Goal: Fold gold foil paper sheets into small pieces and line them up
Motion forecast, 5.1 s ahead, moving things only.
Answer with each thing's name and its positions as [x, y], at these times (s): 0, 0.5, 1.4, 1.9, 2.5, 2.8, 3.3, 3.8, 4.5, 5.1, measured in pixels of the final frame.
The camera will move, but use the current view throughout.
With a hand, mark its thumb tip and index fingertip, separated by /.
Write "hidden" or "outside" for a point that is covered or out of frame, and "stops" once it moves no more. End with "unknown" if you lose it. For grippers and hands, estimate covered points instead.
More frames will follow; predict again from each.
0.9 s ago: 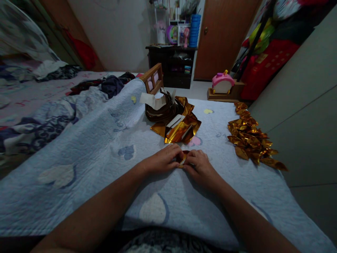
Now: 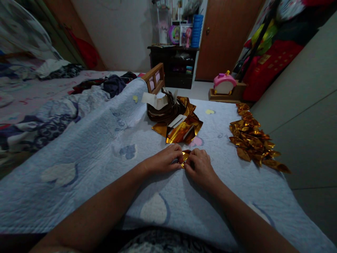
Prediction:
left hand: [182, 166]/[183, 164] [182, 165]/[183, 164] [183, 165]/[182, 164] [184, 166]/[182, 164] [182, 166]/[181, 164] [181, 166]/[182, 160] [184, 167]/[186, 162] [184, 168]/[191, 152] [188, 167]/[189, 155] [185, 160]/[188, 149]
right hand: [186, 164]/[187, 167] [186, 163]/[186, 166] [186, 164]/[187, 164] [185, 163]/[187, 161] [192, 165]/[193, 153] [191, 164]/[190, 150] [192, 162]/[195, 156] [194, 162]/[199, 159] [196, 160]/[196, 156] [198, 163]/[190, 162]

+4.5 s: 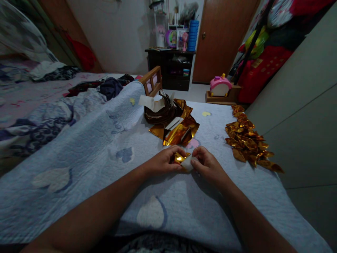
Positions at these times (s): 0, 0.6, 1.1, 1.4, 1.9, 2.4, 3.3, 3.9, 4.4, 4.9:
left hand: [184, 169]/[185, 157] [181, 162]/[184, 151] [182, 162]/[184, 154] [182, 163]/[184, 154] [182, 160]/[184, 152] [182, 164]/[189, 157] [178, 162]/[182, 161] [180, 171]/[177, 171] [182, 171]/[178, 173] [182, 169]/[180, 171]
right hand: [193, 162]/[192, 158] [194, 165]/[186, 164] [194, 167]/[186, 160] [191, 169]/[184, 169] [183, 169]/[179, 171] [185, 168]/[183, 170] [183, 166]/[183, 166] [185, 168]/[184, 166] [186, 167]/[183, 170] [190, 163]/[187, 160]

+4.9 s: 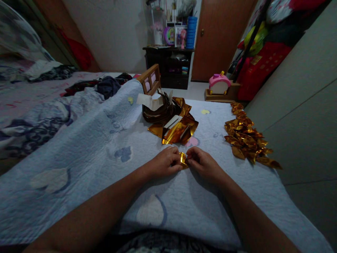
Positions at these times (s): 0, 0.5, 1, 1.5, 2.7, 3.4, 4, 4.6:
left hand: [182, 167]/[179, 169] [180, 167]/[179, 168] [180, 166]/[178, 169] [181, 167]/[179, 166] [179, 169]/[179, 168] [180, 170]/[179, 169] [179, 170]/[178, 166] [173, 166]/[173, 157]
right hand: [189, 161]/[186, 158] [190, 164]/[186, 165] [186, 165]/[184, 167] [186, 165]/[183, 166] [184, 164]/[184, 166] [182, 164]/[183, 163] [190, 164]/[182, 163] [184, 163]/[182, 163]

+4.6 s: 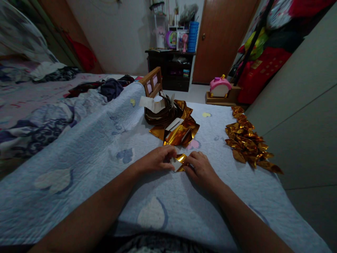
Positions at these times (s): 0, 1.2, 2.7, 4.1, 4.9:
left hand: [174, 169]/[174, 160] [177, 161]/[181, 162] [180, 162]/[176, 165] [180, 161]/[174, 162] [182, 162]/[181, 163]
right hand: [185, 166]/[183, 166] [182, 168]/[180, 167] [189, 164]/[189, 169] [191, 162]/[193, 167] [188, 162]/[184, 165]

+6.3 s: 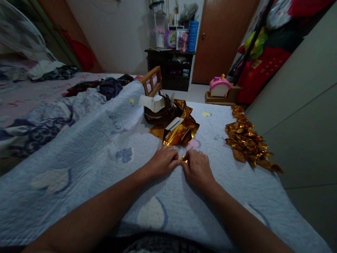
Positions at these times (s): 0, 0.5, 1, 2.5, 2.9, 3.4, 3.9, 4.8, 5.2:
left hand: [180, 161]/[176, 162] [179, 162]/[175, 162] [179, 162]/[175, 163] [184, 158]/[179, 167] [184, 158]/[182, 168] [185, 162]/[187, 156] [184, 160]/[186, 157] [183, 161]/[185, 160] [181, 160]/[184, 161]
right hand: [184, 161]/[186, 160] [188, 161]/[189, 150] [195, 162]/[195, 149] [190, 156]/[193, 168] [189, 160]/[189, 161] [191, 157]/[191, 153] [190, 162]/[191, 159] [191, 161]/[189, 162] [191, 162]/[189, 161]

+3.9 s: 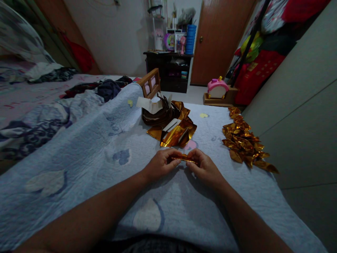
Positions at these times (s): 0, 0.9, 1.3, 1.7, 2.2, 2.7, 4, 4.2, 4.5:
gold foil paper sheet: [184, 159] [183, 162] [184, 163] [183, 161] [186, 166] [184, 161] stops
left hand: [181, 161]/[183, 158] [180, 162]/[183, 161] [178, 161]/[181, 162] [180, 164]/[184, 157] [181, 166]/[183, 166] [178, 162]/[180, 159] [177, 165]/[177, 162] stops
right hand: [187, 163]/[188, 160] [188, 162]/[186, 163] [189, 163]/[186, 162] [189, 161]/[189, 162] [188, 161]/[190, 167] [190, 164]/[187, 162] [191, 167]/[189, 165] stops

